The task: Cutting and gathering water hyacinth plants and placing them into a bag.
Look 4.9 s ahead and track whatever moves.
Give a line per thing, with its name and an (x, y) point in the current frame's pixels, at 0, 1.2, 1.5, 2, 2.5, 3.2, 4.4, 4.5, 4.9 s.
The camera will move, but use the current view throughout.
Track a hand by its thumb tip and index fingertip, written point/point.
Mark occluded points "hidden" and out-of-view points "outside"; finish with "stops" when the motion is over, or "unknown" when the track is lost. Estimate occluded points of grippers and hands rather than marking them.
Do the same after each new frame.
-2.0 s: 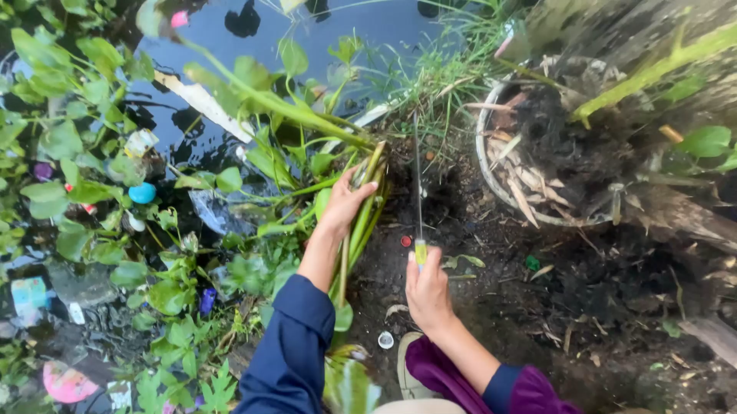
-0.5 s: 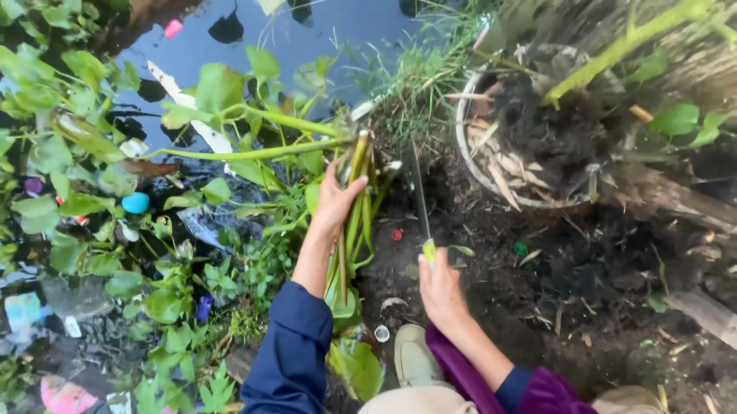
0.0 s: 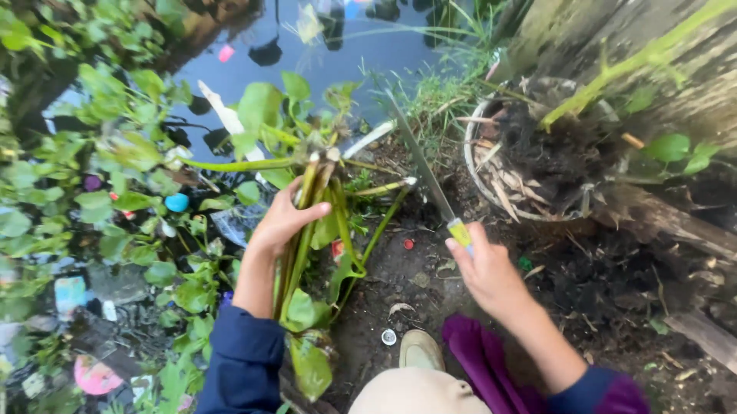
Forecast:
kitchen knife with yellow-green handle: (433, 186) outside outside outside outside outside outside outside outside
bunch of leafy water hyacinth stalks: (302, 224) outside outside outside (723, 292) (695, 312) (692, 351) (683, 358) (640, 291)
right hand: (445, 248)/(453, 246) outside outside outside outside outside outside outside outside

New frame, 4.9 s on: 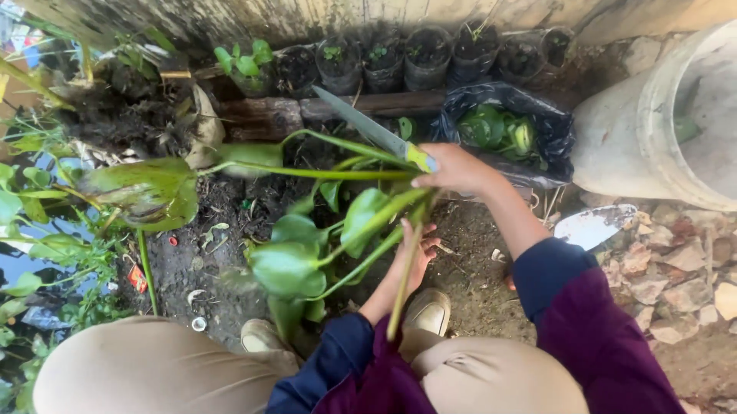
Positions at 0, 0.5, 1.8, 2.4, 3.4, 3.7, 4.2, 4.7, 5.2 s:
kitchen knife with yellow-green handle: (386, 139) (469, 217) (453, 233) (431, 222) (435, 224) (425, 211) (440, 217) (438, 210) (424, 196)
bunch of leafy water hyacinth stalks: (351, 219) (367, 230) (347, 223) (340, 228) (348, 231) (348, 230) (346, 234) (341, 222) (353, 250)
long yellow-brown stalk: (405, 276) (462, 272) (427, 228) stops
left hand: (401, 217)/(430, 217) (487, 308)/(471, 315) (404, 212)/(402, 192) (391, 201)/(394, 200) (390, 202)/(393, 202) (390, 202)/(393, 199) (396, 229)/(389, 198) (389, 209)/(384, 181) (391, 240)/(387, 220)
right hand: (415, 185)/(414, 165) (469, 258)/(479, 257) (457, 277)/(465, 275) (435, 263)/(447, 263) (438, 265)/(448, 265) (425, 240)/(437, 242) (443, 251)/(447, 255) (438, 245)/(444, 248) (420, 234)/(430, 231)

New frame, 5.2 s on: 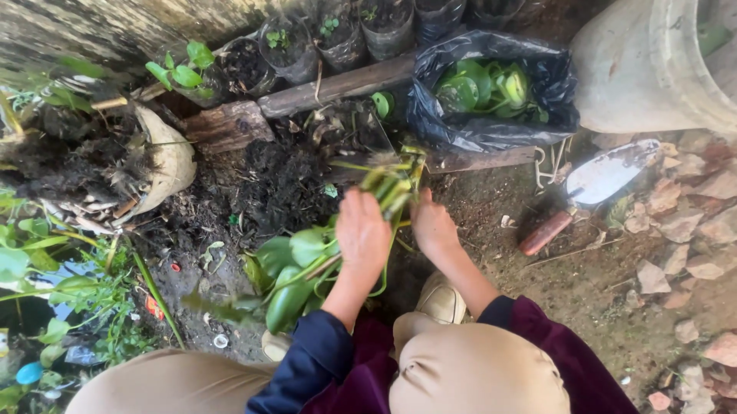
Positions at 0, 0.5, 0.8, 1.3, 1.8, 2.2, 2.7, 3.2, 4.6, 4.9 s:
kitchen knife with yellow-green handle: (401, 164) (434, 151) (440, 163) (423, 190) (420, 188) (401, 177) (395, 182) stops
bunch of leafy water hyacinth stalks: (340, 241) (304, 226) stops
water hyacinth root crown with stem stubs: (412, 161) (412, 161) (412, 161) (405, 145) (383, 128) stops
left hand: (377, 219)/(367, 200) (434, 238)/(398, 200) (400, 234)/(370, 195) (393, 197)/(375, 190) (377, 190)/(371, 184) (370, 194)/(371, 185) (380, 198)/(378, 191) (382, 201)/(380, 189) (358, 164)/(363, 184) (378, 173)/(381, 192)
right hand: (405, 207)/(417, 200) (440, 190)/(450, 197) (446, 205)/(457, 211) (438, 230)/(453, 227) (434, 225)/(445, 223) (413, 212)/(426, 210) (400, 209)/(416, 206) (398, 205)/(414, 202) (406, 215)/(421, 210) (400, 212)/(416, 207)

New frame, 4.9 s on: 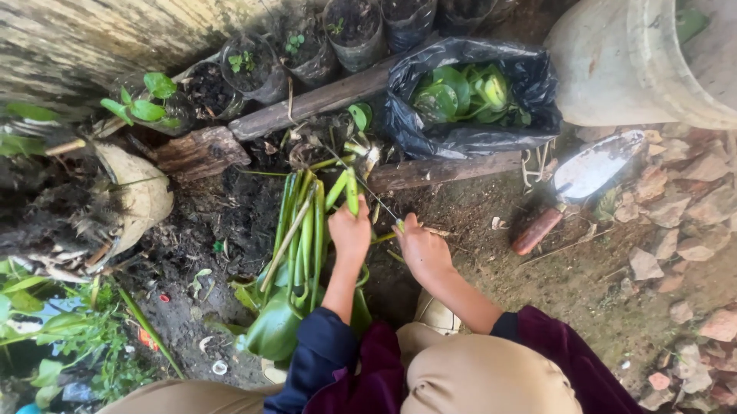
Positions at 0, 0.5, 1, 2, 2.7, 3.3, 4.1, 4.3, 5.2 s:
kitchen knife with yellow-green handle: (380, 202) (380, 193) (454, 215) hidden (459, 222) (457, 210) (451, 216) (407, 214) (400, 213)
bunch of leafy water hyacinth stalks: (299, 247) (308, 253) (315, 252) (304, 260) (331, 247) (331, 239) (340, 221) (343, 222) (339, 230)
water hyacinth root crown with stem stubs: (363, 153) (363, 153) (363, 153) (372, 141) hidden hidden hidden hidden hidden
left hand: (363, 197)/(368, 216) (373, 216)/(355, 217) (342, 240)/(276, 209) (324, 243)/(284, 224) (361, 224)/(326, 198) (385, 238)/(315, 201) (361, 215)/(332, 187) (363, 210)/(339, 184) (357, 203)/(343, 184)
right hand: (389, 234)/(405, 227) (390, 231)/(403, 225) (453, 241)/(480, 233) (390, 155)/(365, 141) (472, 160)/(483, 133) (482, 252)/(487, 234) (466, 252)/(475, 248) (435, 249)/(439, 235) (423, 247)/(440, 243)

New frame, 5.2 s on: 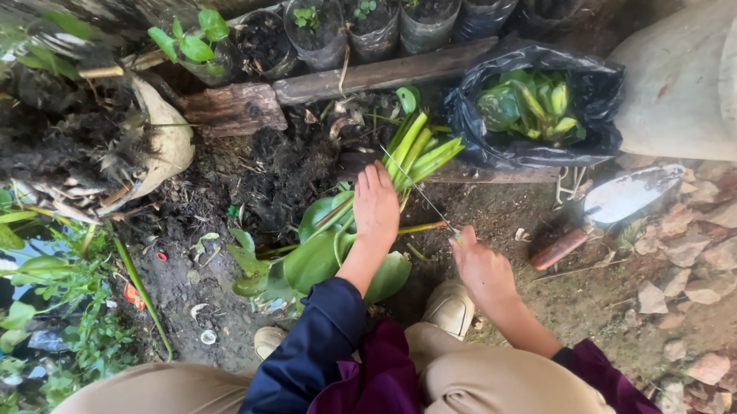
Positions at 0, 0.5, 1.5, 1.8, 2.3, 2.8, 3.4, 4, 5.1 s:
kitchen knife with yellow-green handle: (432, 206) (414, 189) (410, 177) (414, 177) (414, 173) (402, 170) (408, 218) stops
bunch of leafy water hyacinth stalks: (363, 210) (364, 212) (368, 214) (364, 210) (359, 208) (361, 224) (332, 240) (332, 230) (332, 228)
handful of cut green stalk pieces: hidden hidden hidden hidden (419, 126) (419, 126) (419, 126) (410, 120) (465, 75)
left hand: (387, 186)/(377, 163) (383, 188)/(379, 169) (389, 188)/(387, 172) (396, 198)/(386, 167) (389, 181)/(372, 159) (393, 198)/(374, 171) (347, 200)/(331, 188) stops
right hand: (448, 246)/(463, 245) (431, 222)/(446, 219) (421, 209)/(435, 203) (423, 212)/(437, 203) (423, 210)/(437, 202) (414, 204)/(429, 195) (461, 202)/(459, 196) (434, 153)/(383, 124) (440, 100)/(444, 57)

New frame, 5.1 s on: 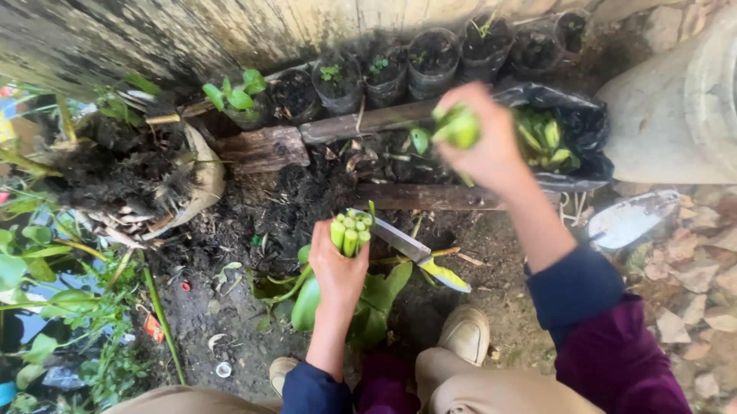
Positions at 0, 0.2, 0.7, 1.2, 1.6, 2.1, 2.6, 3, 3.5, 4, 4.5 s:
kitchen knife with yellow-green handle: (416, 251) (416, 251) (416, 251) (404, 251) (436, 239) (433, 220) (464, 152) (473, 144) (476, 137) (437, 226) (443, 230)
bunch of leafy water hyacinth stalks: (344, 265) (343, 263) (343, 273) (306, 283) (292, 317) (314, 322) (374, 263) (382, 260) (377, 239) stops
long yellow-brown stalk: (397, 260) (397, 260) (397, 260) (397, 260) (397, 260) (399, 278) (379, 229) (376, 224) hidden hidden hidden
handful of cut green stalk pieces: (458, 127) (576, 103) (519, 147) (526, 146) stops
left hand: (360, 235)/(346, 225) (360, 231)/(344, 230) (358, 243)/(344, 237) (332, 263)/(317, 248) (344, 300)/(338, 275) (377, 319)/(378, 288) (430, 247)/(416, 217) (438, 258)/(396, 194) (411, 233)/(384, 198) (408, 230)/(391, 200) (404, 220)/(397, 191)
right hand: (438, 147)/(439, 113) (547, 119)/(559, 83) (512, 166)/(525, 108) (432, 287)/(437, 265) (462, 275)/(469, 262) (457, 269)/(455, 256) (448, 203)/(444, 196) (421, 212)/(431, 201) (436, 187)/(445, 174) (450, 266)/(458, 256) (458, 271)/(464, 268)

